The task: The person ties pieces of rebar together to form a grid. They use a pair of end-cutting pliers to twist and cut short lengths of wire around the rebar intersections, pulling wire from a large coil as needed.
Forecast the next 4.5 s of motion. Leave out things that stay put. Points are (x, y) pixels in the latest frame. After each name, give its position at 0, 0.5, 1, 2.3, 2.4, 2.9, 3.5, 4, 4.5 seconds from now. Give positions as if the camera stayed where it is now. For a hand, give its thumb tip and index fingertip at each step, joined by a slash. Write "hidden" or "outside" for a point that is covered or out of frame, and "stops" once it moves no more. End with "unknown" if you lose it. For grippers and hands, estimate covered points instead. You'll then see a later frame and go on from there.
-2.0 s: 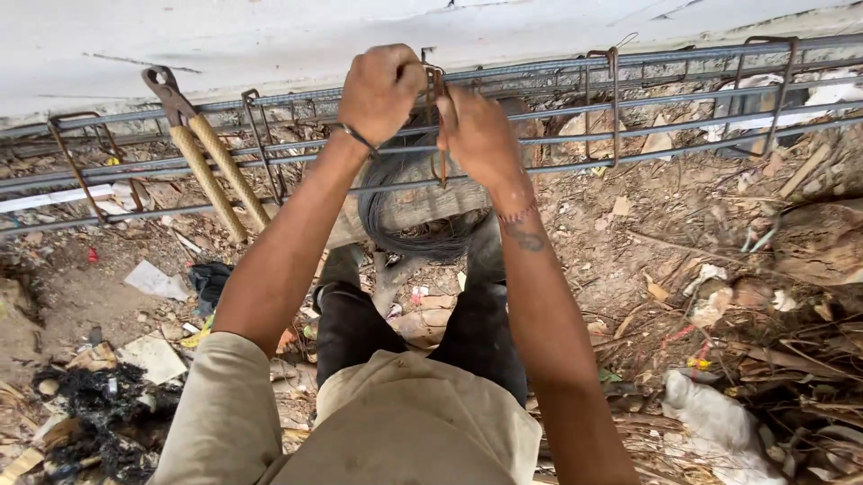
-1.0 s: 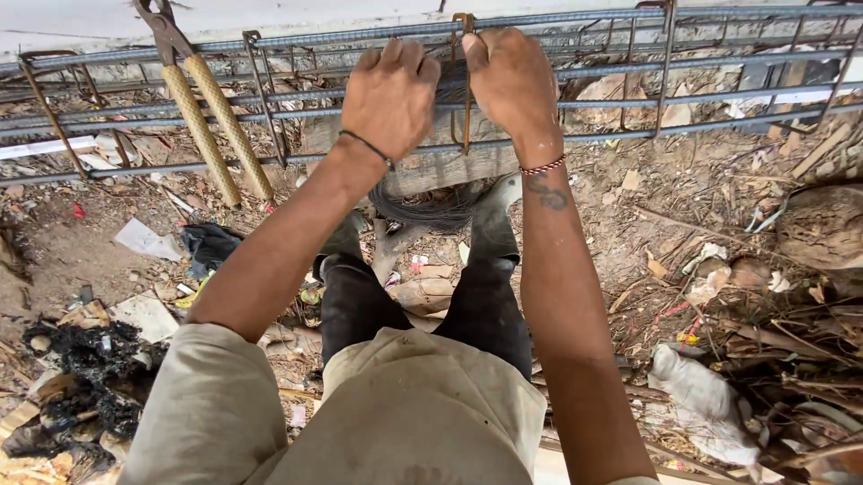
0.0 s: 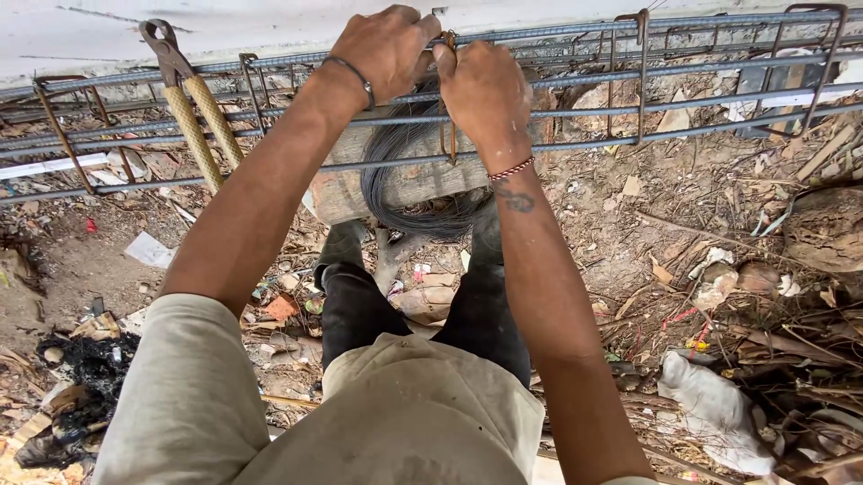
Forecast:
short piece of tie wire: (436, 30) (436, 20) (428, 30) (435, 21) (423, 28) (367, 55) (347, 36) (332, 43) (298, 32)
left hand: (427, 52)/(426, 33) (423, 55)/(400, 21) (406, 20)/(393, 22) (433, 36)/(439, 24) (429, 26)/(437, 20) (429, 44)/(436, 31) (448, 60)/outside (413, 26)/(417, 18) (441, 21)/(444, 20)
right hand: (437, 46)/(460, 88) (435, 48)/(463, 90) (438, 46)/(462, 90) (437, 51)/(453, 76) (438, 60)/(454, 71) (442, 94)/(454, 74) (448, 2)/outside (434, 87)/(451, 91) outside

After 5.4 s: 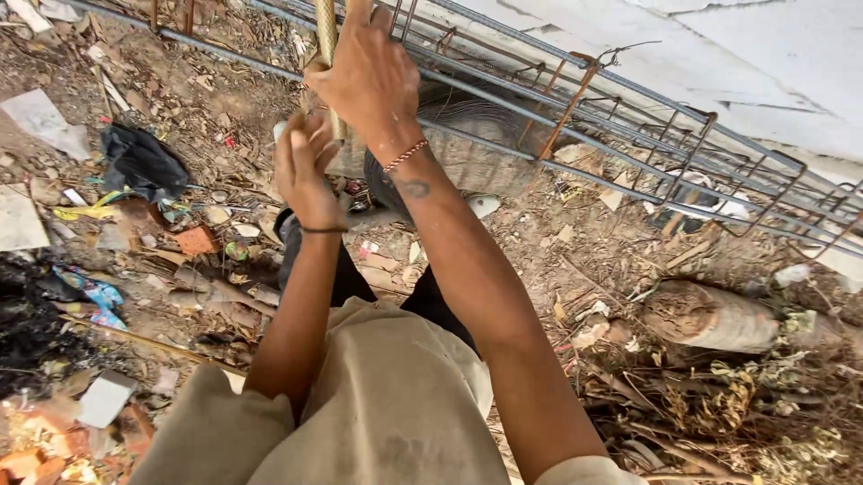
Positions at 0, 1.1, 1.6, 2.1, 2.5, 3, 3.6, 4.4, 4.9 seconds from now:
end-cutting pliers with yellow handles: (330, 47) (758, 116) (764, 83) (762, 67) (754, 140) (783, 128) (775, 123) (800, 105) (730, 151)
left hand: (305, 132)/(307, 112) (668, 46)/(663, 40) (671, 51)/(664, 54) (676, 45)/(669, 49) (764, 153)/(816, 79) (773, 121)/(841, 96) (797, 111)/(826, 91) (787, 92)/(838, 57) (781, 149)/(803, 128)
right hand: (318, 61)/outside (803, 176)/(819, 138) (795, 107)/(831, 69) (809, 86)/(829, 69) (740, 148)/(751, 157) (802, 186)/(821, 176) (781, 147)/(850, 121) (820, 152)/(845, 139) (757, 158)/(733, 189)

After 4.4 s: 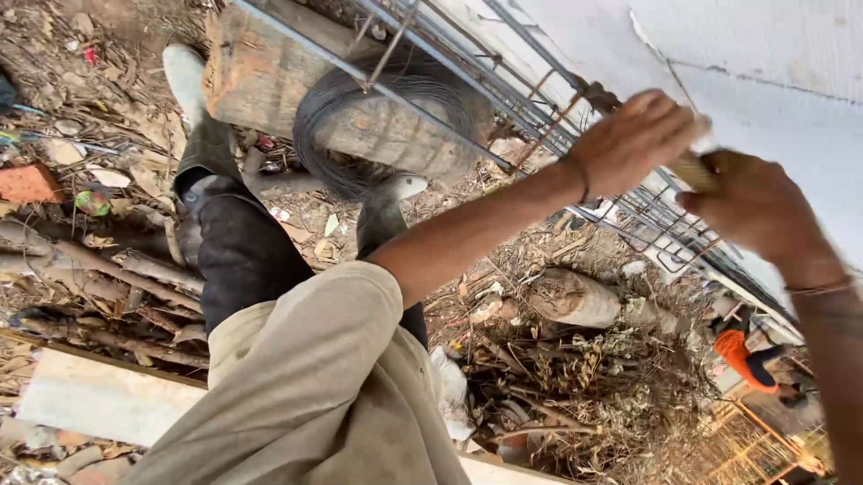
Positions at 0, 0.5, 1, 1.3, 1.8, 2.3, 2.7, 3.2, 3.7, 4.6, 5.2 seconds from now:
end-cutting pliers with yellow handles: (667, 151) (618, 183) (581, 160) (571, 176) (583, 179) (618, 163) (609, 171) (486, 331) (419, 245) (636, 252) (635, 253)
left hand: (658, 134)/(701, 117) (653, 191)/(674, 180) (601, 216)/(630, 206) (526, 201)/(529, 172) (566, 203)/(567, 193) (622, 182)/(610, 182) (633, 194)/(623, 194) (251, 108)/(260, 112) outside (467, 104)/(494, 61) outside
right hand: (681, 202)/(692, 191) (644, 204)/(614, 218) (565, 250)/(563, 229) (591, 262)/(570, 219) (618, 256)/(595, 221) (656, 239)/(689, 195) (631, 229)/(634, 233) (462, 373)/(450, 332) (405, 279)/(403, 268) (421, 203)/(437, 172) (514, 145)/(503, 138)

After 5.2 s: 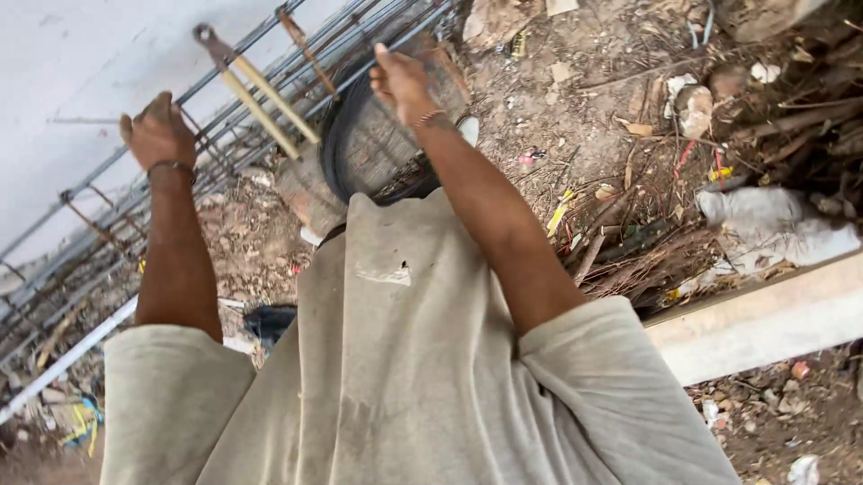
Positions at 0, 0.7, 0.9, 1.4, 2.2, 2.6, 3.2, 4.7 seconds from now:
coil of dark tie wire: (384, 128) (384, 128) (384, 128) (384, 128) (398, 134) (403, 88) (513, 140) (565, 131)
left hand: (173, 111)/(172, 101) (169, 119)/(171, 110) (148, 126)/(132, 99) (364, 190)/(368, 181) (347, 136)/(348, 140) (438, 161)/(438, 154) (485, 200)/(485, 200) (558, 192)/(549, 195)
right hand: (377, 48)/(373, 56) (391, 49)/(385, 54) (428, 50)/(425, 40) (524, 185)/(518, 186) (352, 158)/(372, 148) (435, 179)/(435, 177) (487, 218)/(488, 216) (645, 150)/(634, 152)

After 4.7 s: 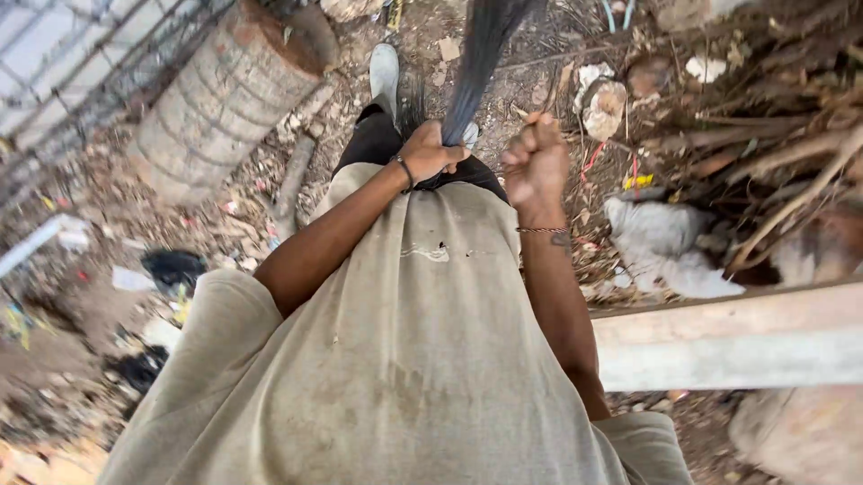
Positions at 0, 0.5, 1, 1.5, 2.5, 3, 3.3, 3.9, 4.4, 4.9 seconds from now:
coil of dark tie wire: (472, 81) (484, 66) (442, 98) (305, 94) (268, 218) stops
long strand of tie wire: hidden hidden hidden hidden (508, 180) (488, 170) (492, 155) (470, 97) (435, 35) outside
left hand: (470, 152)/(461, 154) (472, 127)/(470, 126) (442, 130)/(438, 118) (355, 94)/(354, 84) (472, 203)/(469, 185) (462, 189)/(453, 184) (461, 168)/(454, 165) (465, 125)/(459, 122) (438, 69)/(427, 48) (423, 33)/outside
right hand: (558, 113)/(546, 114) (748, 224)/(732, 230) (790, 263)/(773, 269) (711, 255)/(707, 249) (558, 192)/(555, 185) (520, 181)/(524, 174) (517, 170)/(521, 171) (488, 87)/(491, 45) outside outside

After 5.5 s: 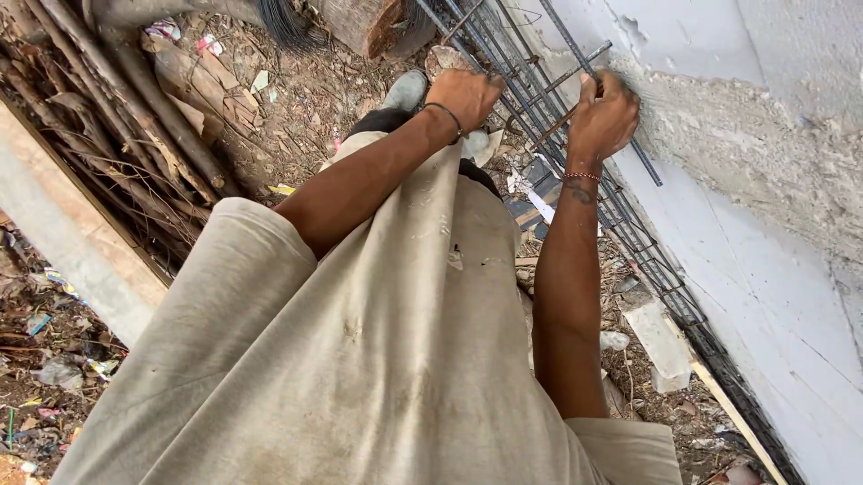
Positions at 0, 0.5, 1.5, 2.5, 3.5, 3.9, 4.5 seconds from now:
long strand of tie wire: (504, 94) (519, 94) (493, 150) (389, 206) (398, 130) (391, 121) (388, 131)
left hand: (487, 92)/(494, 82) (510, 86)/(508, 90) (479, 158)/(474, 147) (388, 203)/(388, 197) (368, 124)/(372, 118) (366, 121)/(371, 121) (355, 118)/(369, 117)
right hand: (588, 83)/(598, 76) (602, 88)/(613, 82) (602, 122)/(624, 117) (390, 219)/(392, 214) (400, 166)/(427, 143) (395, 159)/(418, 132) (394, 155)/(434, 134)

